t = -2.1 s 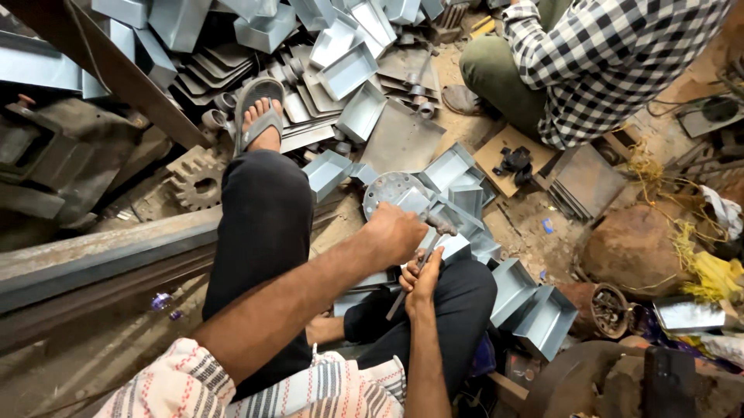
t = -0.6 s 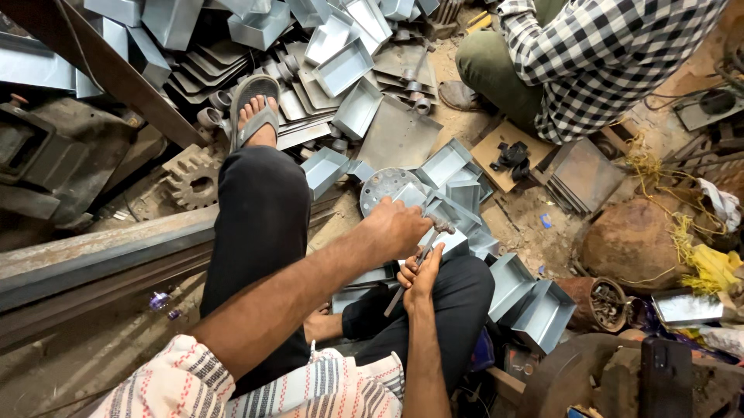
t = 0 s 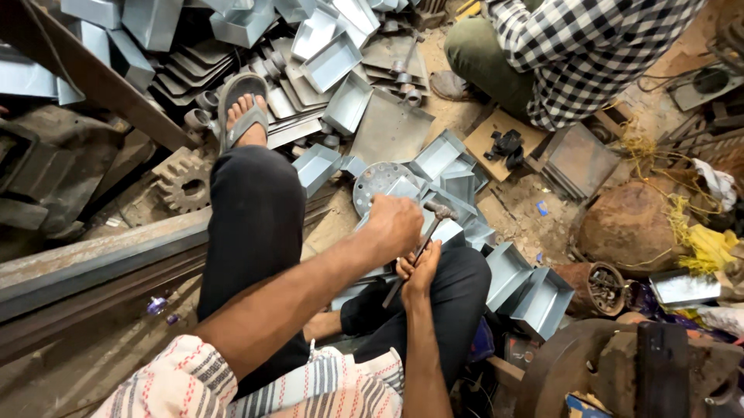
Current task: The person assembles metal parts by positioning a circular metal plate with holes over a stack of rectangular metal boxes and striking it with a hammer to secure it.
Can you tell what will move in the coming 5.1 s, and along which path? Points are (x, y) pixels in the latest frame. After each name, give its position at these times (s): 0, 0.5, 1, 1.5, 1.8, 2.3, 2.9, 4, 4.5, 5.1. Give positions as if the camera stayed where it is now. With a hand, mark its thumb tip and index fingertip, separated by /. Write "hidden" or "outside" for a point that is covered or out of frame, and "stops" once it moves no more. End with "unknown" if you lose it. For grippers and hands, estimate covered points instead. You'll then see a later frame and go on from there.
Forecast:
metal hammer: (423, 242) (417, 249) (413, 230) (414, 231) (419, 228) (439, 220) (418, 211) (475, 225) (476, 232) (435, 214)
rectangular sheet-metal box: (398, 197) (383, 204) (383, 204) (383, 204) (383, 204) (399, 210) (396, 201) (394, 210) (382, 227) (385, 185)
left hand: (419, 239)/(404, 223) (418, 189)/(429, 229) (407, 175)/(425, 212) (412, 177)/(430, 214) (431, 186)/(429, 198) (416, 213)/(396, 181) (406, 221)/(385, 196) (391, 194)/(361, 159) (372, 217)/(382, 214) (386, 204)/(378, 185)
right hand: (440, 243)/(415, 244) (447, 313)/(452, 289) (449, 370)/(452, 357) (454, 359)/(457, 349) (450, 344)/(448, 329) (432, 248)/(426, 244) (416, 244)/(416, 242) (455, 252)/(445, 249) (452, 258)/(438, 262) (429, 246)/(428, 238)

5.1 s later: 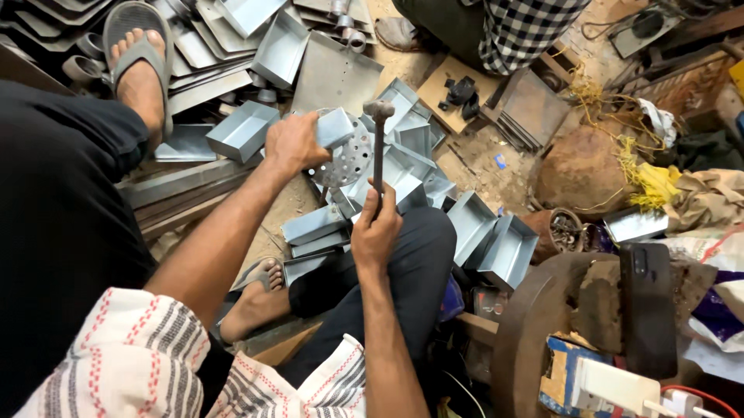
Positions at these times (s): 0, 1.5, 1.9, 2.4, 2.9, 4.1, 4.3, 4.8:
metal hammer: (379, 151) (384, 153) (389, 157) (398, 160) (449, 178) (363, 151) (352, 157) (352, 158)
rectangular sheet-metal box: (323, 131) (321, 127) (325, 129) (323, 129) (320, 134) (320, 142) (318, 141) (312, 144)
right hand: (376, 187)/(375, 181) (377, 193)/(381, 199) (376, 188)/(377, 195) (386, 189)/(382, 196) (405, 200)/(401, 202) (356, 188)/(357, 194) (351, 193)/(356, 199) (349, 193)/(355, 199)

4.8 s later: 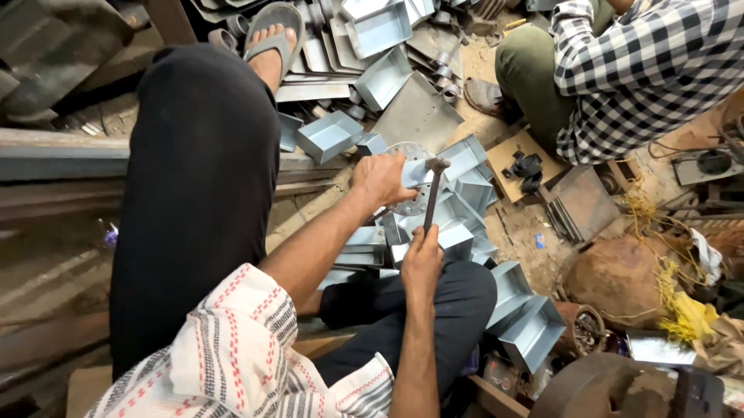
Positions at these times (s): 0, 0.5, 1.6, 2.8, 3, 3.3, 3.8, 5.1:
rectangular sheet-metal box: (406, 175) (404, 176) (406, 176) (406, 176) (406, 175) (406, 174) (411, 158) (411, 158)
left hand: (415, 195)/(396, 161) (419, 194)/(396, 173) (420, 195)/(395, 177) (421, 194)/(396, 175) (420, 193)/(396, 175) (411, 190)/(392, 173) outside (251, 106)/(245, 104)

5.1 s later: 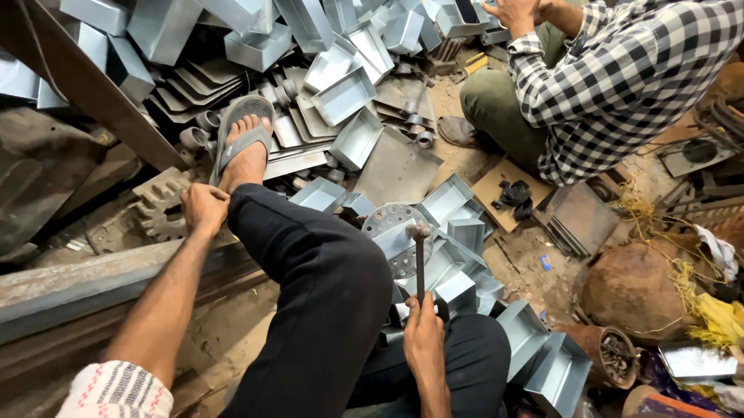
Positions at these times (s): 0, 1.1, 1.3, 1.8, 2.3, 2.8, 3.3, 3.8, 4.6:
rectangular sheet-metal box: (395, 239) (395, 239) (395, 239) (395, 239) (395, 239) (395, 239) (379, 244) (380, 245) (390, 241)
left hand: (232, 199)/(226, 199) (237, 197)/(235, 190) (233, 194)/(232, 189) (232, 197)/(227, 192) (222, 187)/(223, 186) (355, 158)/(348, 119) (375, 326)/(391, 289) (352, 328)/(362, 303) (349, 316)/(366, 277)

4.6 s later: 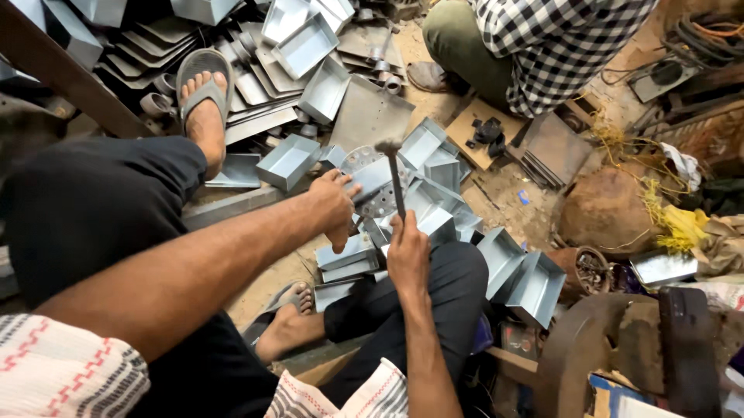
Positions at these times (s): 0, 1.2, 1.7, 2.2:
left hand: (333, 252)/(346, 217) (336, 242)/(351, 222) (338, 244)/(351, 224) (348, 238)/(337, 219)

